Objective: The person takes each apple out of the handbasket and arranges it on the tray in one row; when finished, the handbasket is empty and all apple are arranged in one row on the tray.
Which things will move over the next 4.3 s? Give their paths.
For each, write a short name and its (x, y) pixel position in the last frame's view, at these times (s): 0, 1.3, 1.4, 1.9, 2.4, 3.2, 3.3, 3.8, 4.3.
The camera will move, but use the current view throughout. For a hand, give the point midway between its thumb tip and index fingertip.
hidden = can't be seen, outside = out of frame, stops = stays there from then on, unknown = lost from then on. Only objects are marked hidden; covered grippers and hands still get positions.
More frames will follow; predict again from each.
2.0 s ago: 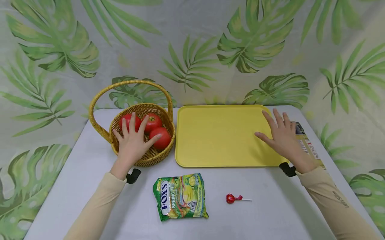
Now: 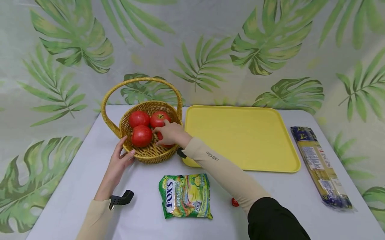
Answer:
red apple: (168, 137) (164, 136) (164, 133) (187, 122) (203, 125) (199, 132) stops
right hand: (158, 138) (162, 131) (163, 128) (191, 116) (208, 119) (204, 125) (205, 126) (202, 119) (163, 125)

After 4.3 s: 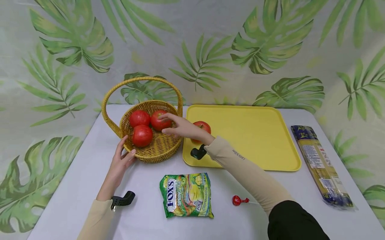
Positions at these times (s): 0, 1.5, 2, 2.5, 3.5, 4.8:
red apple: (143, 135) (144, 137) (148, 137) (167, 126) (225, 121) (226, 132)
right hand: (164, 125) (142, 134) (148, 132) (168, 119) (230, 115) (232, 126)

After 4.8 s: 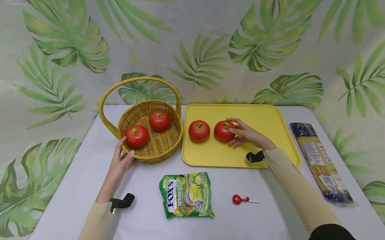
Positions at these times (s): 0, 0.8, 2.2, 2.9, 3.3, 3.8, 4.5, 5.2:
red apple: (137, 136) (137, 136) (136, 136) (137, 138) (142, 134) (161, 124) (226, 113) (253, 126)
right hand: (231, 125) (201, 119) (138, 127) (139, 131) (144, 126) (164, 117) (231, 106) (258, 121)

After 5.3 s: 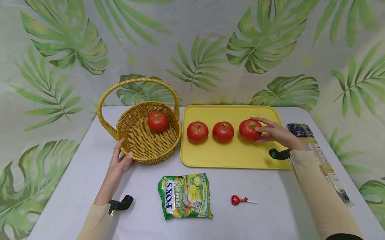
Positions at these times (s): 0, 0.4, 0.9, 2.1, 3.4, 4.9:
right hand: (255, 123) (254, 126) (257, 124) (179, 121) (158, 115) (160, 121)

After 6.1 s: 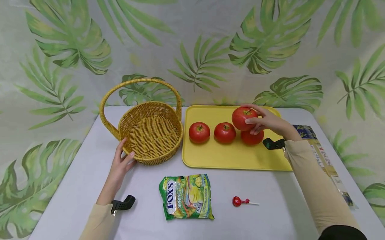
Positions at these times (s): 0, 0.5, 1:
red apple: (245, 118) (276, 123) (281, 131)
right hand: (246, 113) (278, 116) (282, 126)

